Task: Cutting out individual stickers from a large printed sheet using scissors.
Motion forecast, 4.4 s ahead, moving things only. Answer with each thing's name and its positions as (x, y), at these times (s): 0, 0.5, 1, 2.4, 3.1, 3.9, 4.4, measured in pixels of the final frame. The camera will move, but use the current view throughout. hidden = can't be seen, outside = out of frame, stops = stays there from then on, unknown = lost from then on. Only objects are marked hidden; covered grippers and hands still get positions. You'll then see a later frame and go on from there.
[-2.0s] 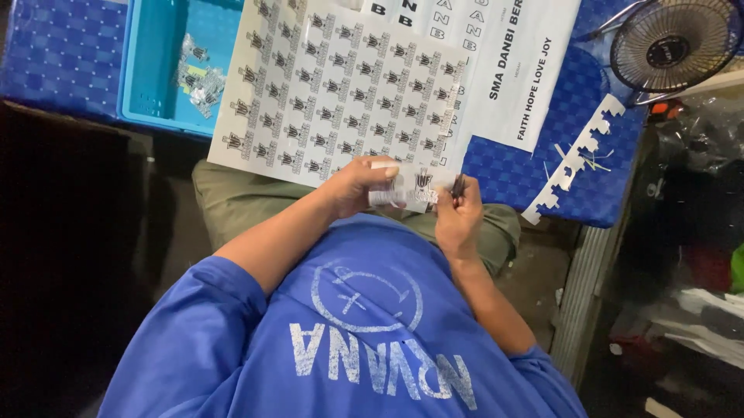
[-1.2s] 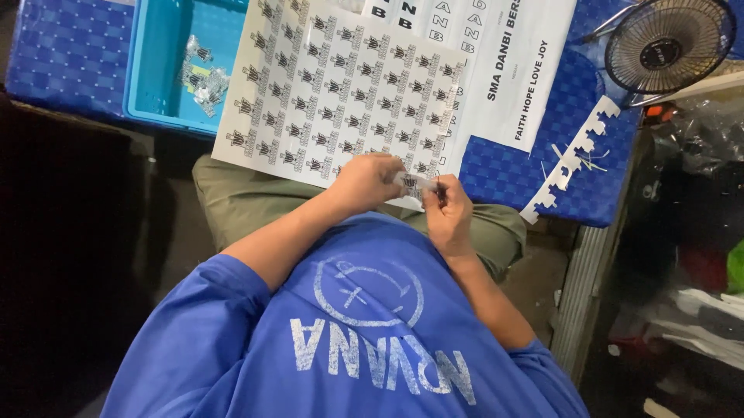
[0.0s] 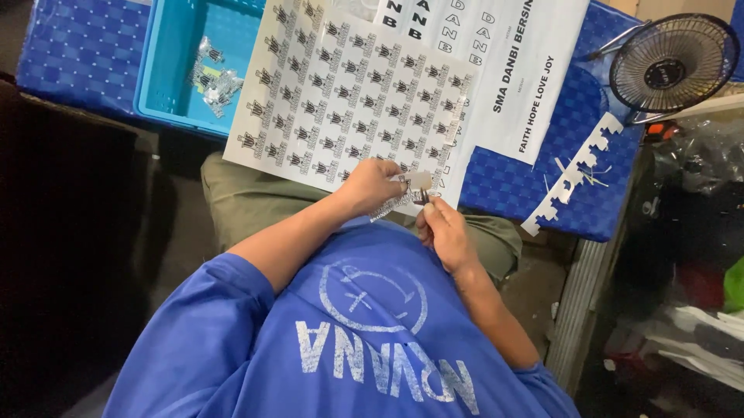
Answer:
small red-handled scissors: (427, 212) (431, 223) (428, 228) (432, 226) (426, 231) (422, 225) (421, 225)

